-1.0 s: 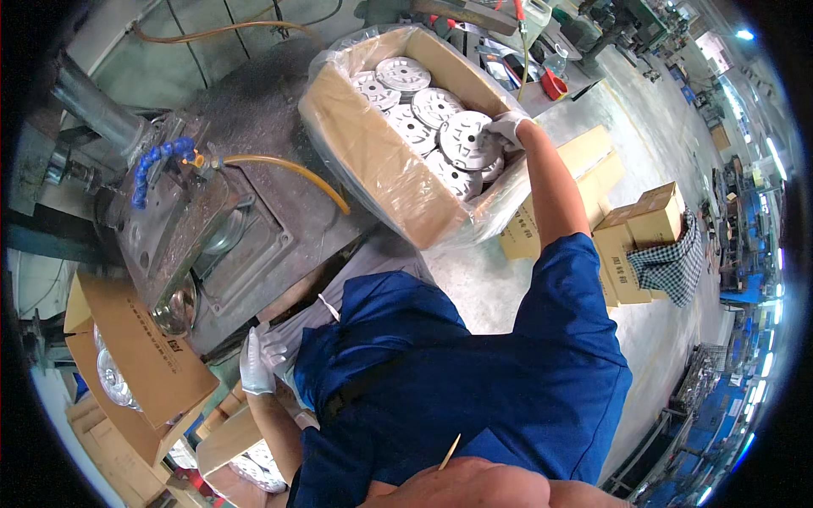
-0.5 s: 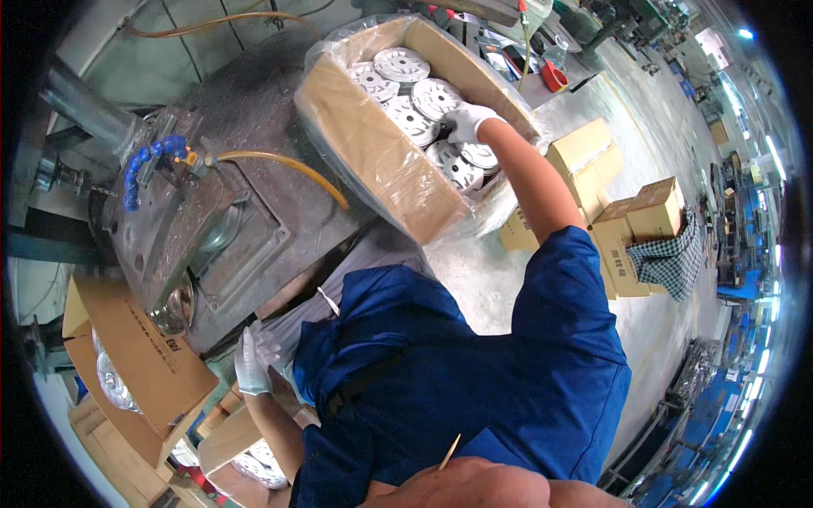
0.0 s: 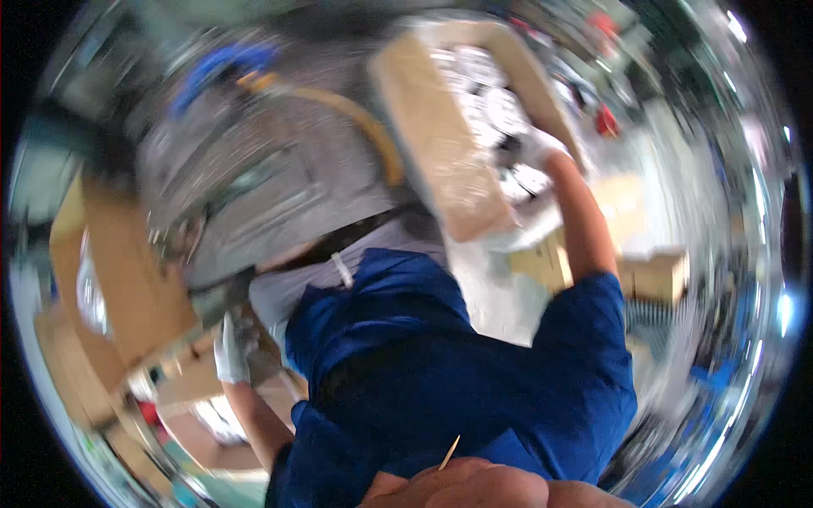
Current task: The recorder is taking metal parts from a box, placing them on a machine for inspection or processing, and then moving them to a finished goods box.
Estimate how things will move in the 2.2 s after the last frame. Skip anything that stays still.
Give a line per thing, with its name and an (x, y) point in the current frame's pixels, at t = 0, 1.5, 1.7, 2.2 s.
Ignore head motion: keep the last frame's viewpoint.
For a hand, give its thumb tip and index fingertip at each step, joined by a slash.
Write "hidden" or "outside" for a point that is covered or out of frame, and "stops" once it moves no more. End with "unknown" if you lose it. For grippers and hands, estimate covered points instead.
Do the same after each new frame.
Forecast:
round silver metal disc: hidden (188, 409) (243, 318) (282, 286)
left hand: (225, 316)/(238, 310) (192, 425)/(196, 427) (260, 351)/(248, 345) (284, 281)/(242, 237)
right hand: (509, 156)/(511, 146) (373, 273)/(354, 255) (255, 297)/(247, 301) (289, 258)/(272, 260)

